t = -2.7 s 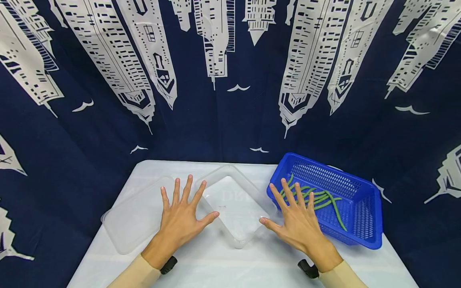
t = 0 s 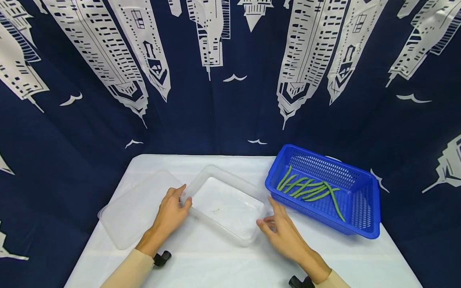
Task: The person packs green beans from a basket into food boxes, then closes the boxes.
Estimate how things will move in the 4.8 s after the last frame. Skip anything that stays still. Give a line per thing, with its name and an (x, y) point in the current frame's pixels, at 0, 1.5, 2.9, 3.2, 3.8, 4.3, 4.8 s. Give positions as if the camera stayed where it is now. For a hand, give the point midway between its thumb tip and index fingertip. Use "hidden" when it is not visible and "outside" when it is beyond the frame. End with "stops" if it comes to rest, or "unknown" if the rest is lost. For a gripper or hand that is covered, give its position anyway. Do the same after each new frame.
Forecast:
clear plastic food box: (226, 205) (217, 198) stops
right hand: (267, 207) (253, 204) (289, 198) (290, 200) (296, 184) (297, 187) (295, 190)

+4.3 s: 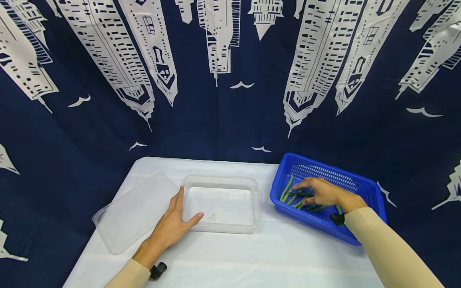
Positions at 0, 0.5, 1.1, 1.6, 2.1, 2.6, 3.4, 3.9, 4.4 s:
green bean: (300, 192) (300, 192) (298, 196) (301, 192) (295, 178) (264, 177) (225, 184) (221, 188) (222, 191)
right hand: (301, 196) (299, 199) (300, 199) (304, 192) (300, 179) (269, 178) (229, 183) (224, 188) (224, 187)

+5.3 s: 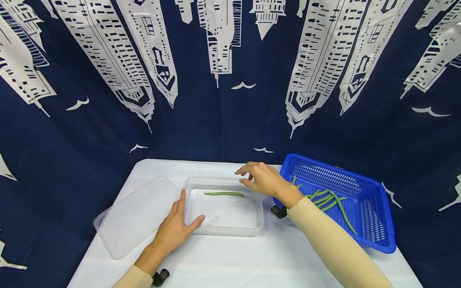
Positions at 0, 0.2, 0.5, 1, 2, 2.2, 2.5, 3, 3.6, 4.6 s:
green bean: (312, 197) (312, 197) (312, 197) (312, 197) (312, 197) (309, 201) (310, 201) (309, 196) (306, 183) (261, 183)
left hand: (198, 202) (198, 203) (198, 203) (198, 203) (198, 203) (198, 203) (198, 203) (198, 203) (198, 200) (199, 193)
right hand: (243, 178) (251, 177) (266, 175) (290, 178) (313, 205) (313, 206) (313, 205) (313, 198) (310, 185) (266, 185)

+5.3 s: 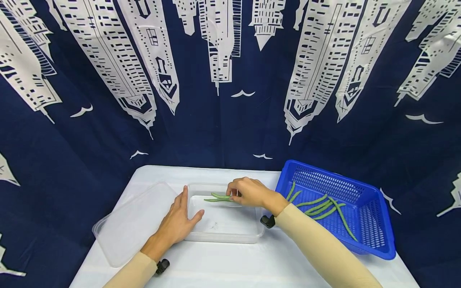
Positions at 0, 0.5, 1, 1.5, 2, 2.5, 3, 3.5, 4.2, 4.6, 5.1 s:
green bean: (230, 198) (223, 203) stops
right hand: (235, 198) (226, 204) (225, 205) (226, 203) (233, 196) (254, 188) (278, 184) (298, 192) (311, 202) stops

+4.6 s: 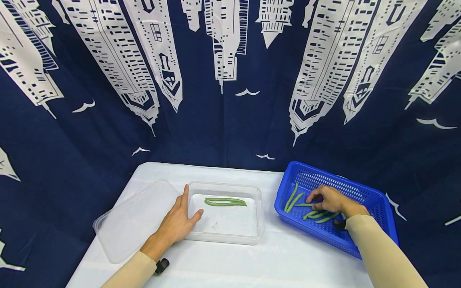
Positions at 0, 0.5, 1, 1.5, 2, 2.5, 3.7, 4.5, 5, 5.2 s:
green bean: (313, 205) (313, 205) (312, 202) (311, 199) (305, 193) (293, 190) (239, 198) (227, 204) (225, 206) (225, 207)
right hand: (315, 207) (315, 206) (315, 204) (313, 200) (309, 194) (295, 190) (242, 199) (228, 205) stops

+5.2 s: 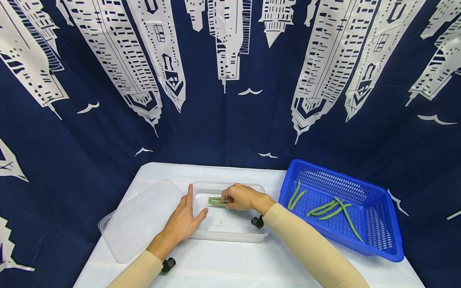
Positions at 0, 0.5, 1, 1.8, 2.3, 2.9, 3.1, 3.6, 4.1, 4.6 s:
right hand: (230, 205) (230, 206) (231, 204) (240, 196) (257, 191) (284, 188) (291, 187) (300, 191) (302, 201) (303, 204)

